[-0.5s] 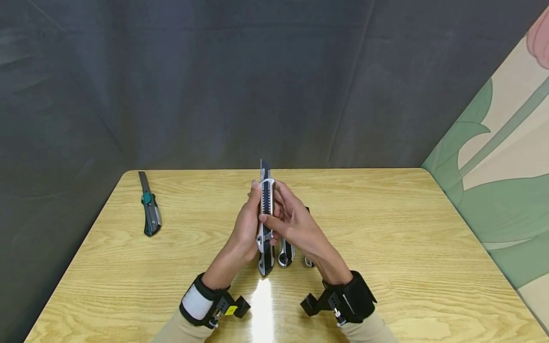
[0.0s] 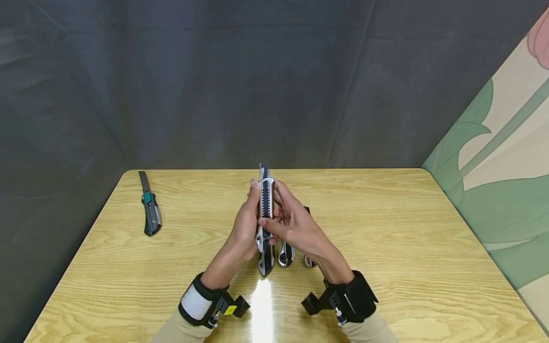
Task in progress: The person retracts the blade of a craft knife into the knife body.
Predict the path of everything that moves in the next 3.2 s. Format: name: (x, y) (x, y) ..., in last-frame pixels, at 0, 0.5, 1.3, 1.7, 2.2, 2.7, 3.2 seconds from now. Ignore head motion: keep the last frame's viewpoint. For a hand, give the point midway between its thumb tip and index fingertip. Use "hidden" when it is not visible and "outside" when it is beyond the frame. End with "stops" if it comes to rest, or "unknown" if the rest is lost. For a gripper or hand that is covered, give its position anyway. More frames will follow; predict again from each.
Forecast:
silver and black craft knife: (266, 208) (264, 208) (272, 213) (281, 214) (304, 206) (327, 210) (332, 226)
left hand: (273, 196) (272, 195) (279, 199) (289, 205) (288, 199) (262, 187) (214, 177)
right hand: (266, 202) (266, 203) (276, 195) (289, 194) (310, 185) (334, 189) (335, 207)

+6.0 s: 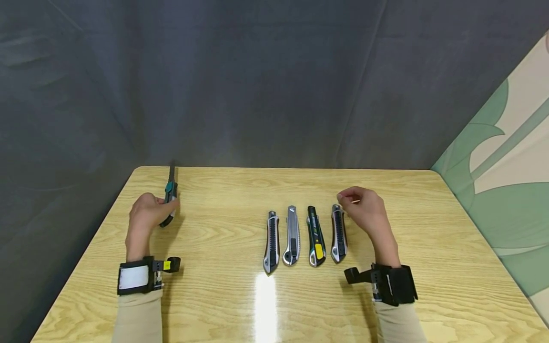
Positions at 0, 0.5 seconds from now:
teal and black craft knife: (170, 199) (195, 184)
left hand: (176, 208) (201, 193)
right hand: (345, 197) (324, 196)

